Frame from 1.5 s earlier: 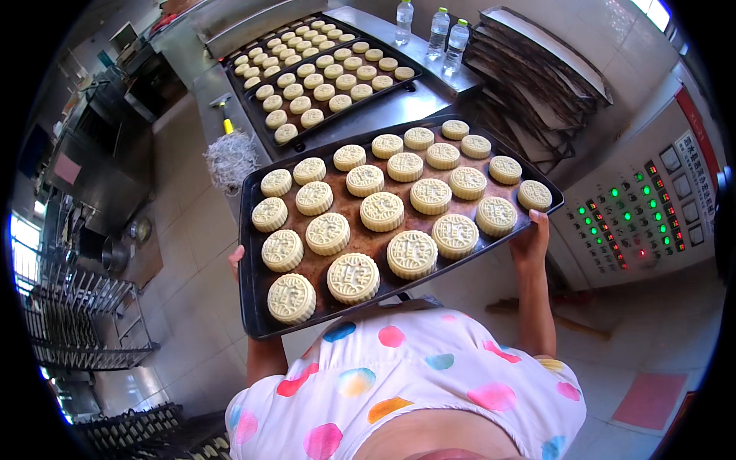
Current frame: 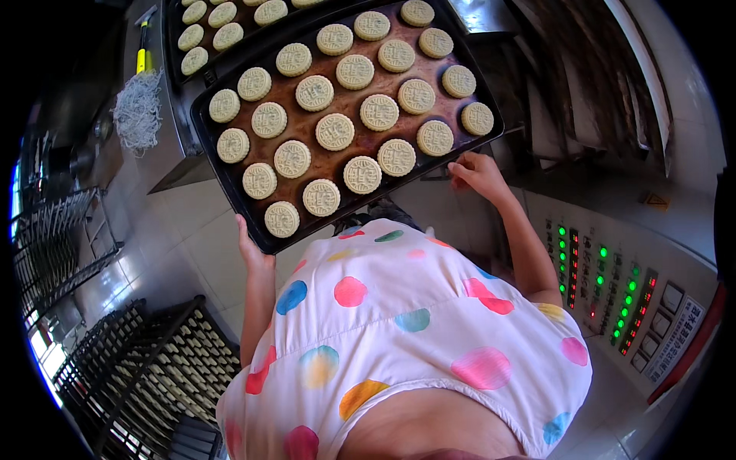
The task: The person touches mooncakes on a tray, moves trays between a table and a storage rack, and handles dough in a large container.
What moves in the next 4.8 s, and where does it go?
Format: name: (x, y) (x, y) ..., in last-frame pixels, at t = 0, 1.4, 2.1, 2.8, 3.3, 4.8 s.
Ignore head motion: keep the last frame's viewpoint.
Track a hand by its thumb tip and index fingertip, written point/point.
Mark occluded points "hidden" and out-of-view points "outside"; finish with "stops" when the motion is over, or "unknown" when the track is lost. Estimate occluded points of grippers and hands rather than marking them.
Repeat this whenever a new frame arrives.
black baking tray of mooncakes: (347, 117) (347, 113) (343, 109) (341, 110) (337, 112) (305, 110)
right hand: (452, 166)/(455, 164) (415, 156)/(416, 125) (391, 164)/(383, 145) (398, 70)/(401, 47) (363, 38)/(351, 12) (219, 114)/(211, 89)

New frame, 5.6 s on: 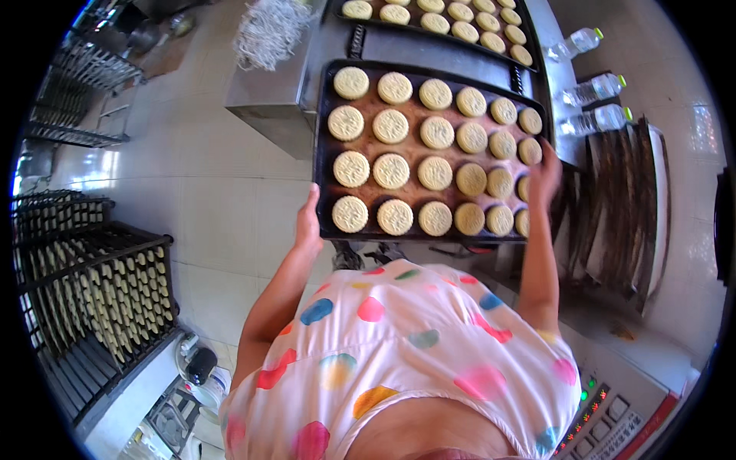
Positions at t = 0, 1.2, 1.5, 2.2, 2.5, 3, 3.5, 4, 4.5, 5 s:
left hand: (314, 186)/(330, 188) (297, 152)/(298, 153) (297, 153)/(296, 154) (293, 148)/(293, 151) (294, 148)/(293, 149) (297, 151)/(295, 154) stops
right hand: (530, 153)/(543, 146) (542, 206)/(530, 205) (540, 203)/(529, 203) stops

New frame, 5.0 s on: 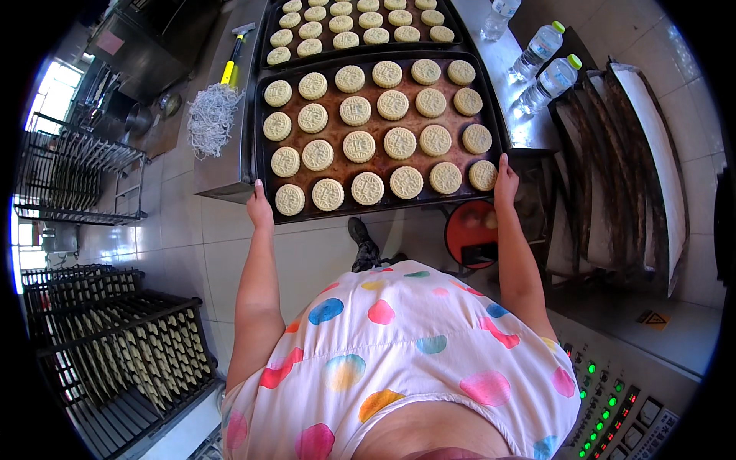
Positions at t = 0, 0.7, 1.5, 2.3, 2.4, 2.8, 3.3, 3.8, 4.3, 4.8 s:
left hand: (257, 180)/(262, 188) (258, 181)/(262, 189) (258, 180)/(262, 188) (259, 180)/(264, 189) (259, 180)/(264, 189) (258, 181)/(265, 190) (291, 216)/(298, 213) (287, 211)/(291, 210) (291, 212)/(291, 216) (304, 210)/(304, 201)
right hand: (504, 155)/(495, 166) (503, 155)/(494, 165) (503, 155)/(495, 165) (503, 156)/(494, 168) (502, 155)/(494, 168) (502, 155)/(494, 165) (479, 194)/(476, 188) (477, 197)/(475, 191) (481, 195)/(477, 190) (477, 194)/(480, 181)

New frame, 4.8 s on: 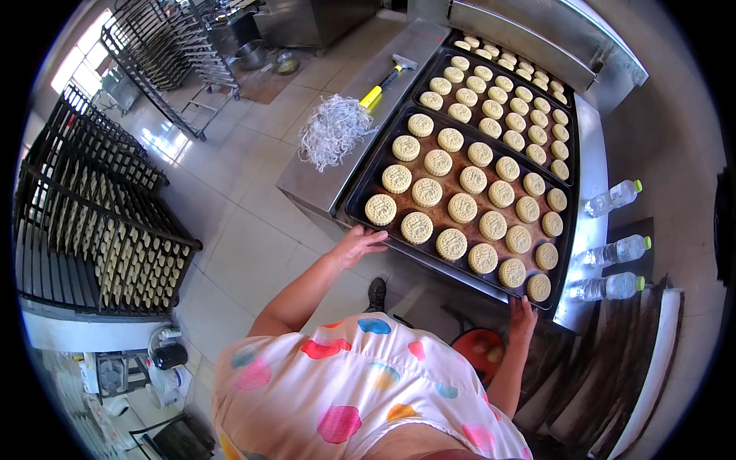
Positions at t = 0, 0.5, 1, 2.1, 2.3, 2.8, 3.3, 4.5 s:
left hand: (384, 233)/(384, 225) (388, 237)/(383, 226) (362, 305)/(359, 300) (256, 360)/(252, 360) (234, 365)/(234, 367) (208, 354)/(213, 354) (205, 349)/(209, 352) (177, 377)/(183, 378)
right hand: (525, 299)/(531, 290) (517, 300)/(518, 293) (480, 333)/(476, 328) (363, 328)/(364, 328) (315, 325)/(317, 324) (271, 290)/(278, 289) (251, 265)/(254, 266) (203, 295)/(206, 295)

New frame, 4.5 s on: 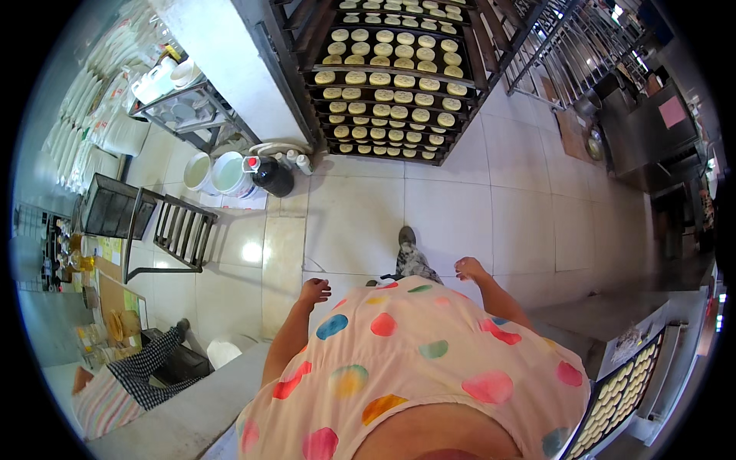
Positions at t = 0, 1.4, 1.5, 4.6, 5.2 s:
left hand: (327, 280)/(326, 283) (311, 183)/(310, 189) (309, 185)/(307, 191) (317, 190)/(317, 191) (334, 181)/(328, 192)
right hand: (454, 267)/(455, 269) (424, 175)/(426, 179) (418, 173)/(419, 176) (436, 205)/(435, 213) (440, 207)/(441, 206)

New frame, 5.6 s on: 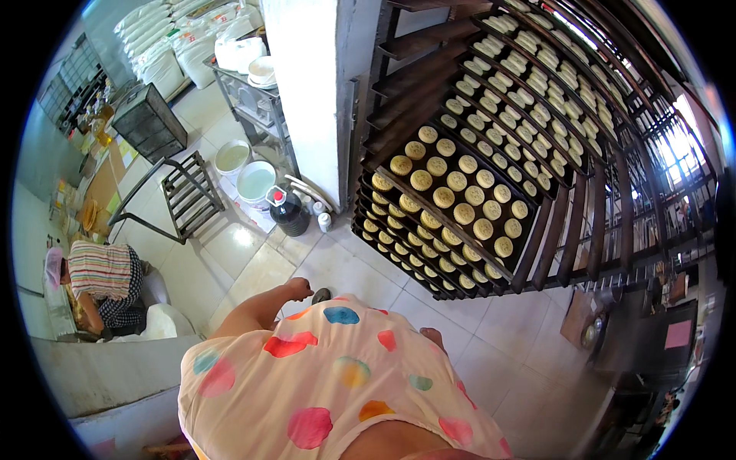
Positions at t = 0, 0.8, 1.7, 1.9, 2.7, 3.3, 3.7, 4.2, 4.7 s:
left hand: (313, 294)/(306, 296) (324, 285)/(317, 285) (316, 278)/(312, 274) (319, 274)/(317, 273) (359, 264)/(355, 261) (345, 273)/(338, 270) (293, 319)/(287, 319) (284, 346)/(280, 350) (246, 358)/(244, 363)
right hand: (418, 328)/(417, 329) (409, 346)/(411, 348) (408, 345)/(409, 346) (405, 345)/(407, 345) (380, 386)/(373, 386) (399, 372)/(395, 373) (422, 338)/(421, 338) (379, 315)/(379, 314) (367, 335)/(369, 332)

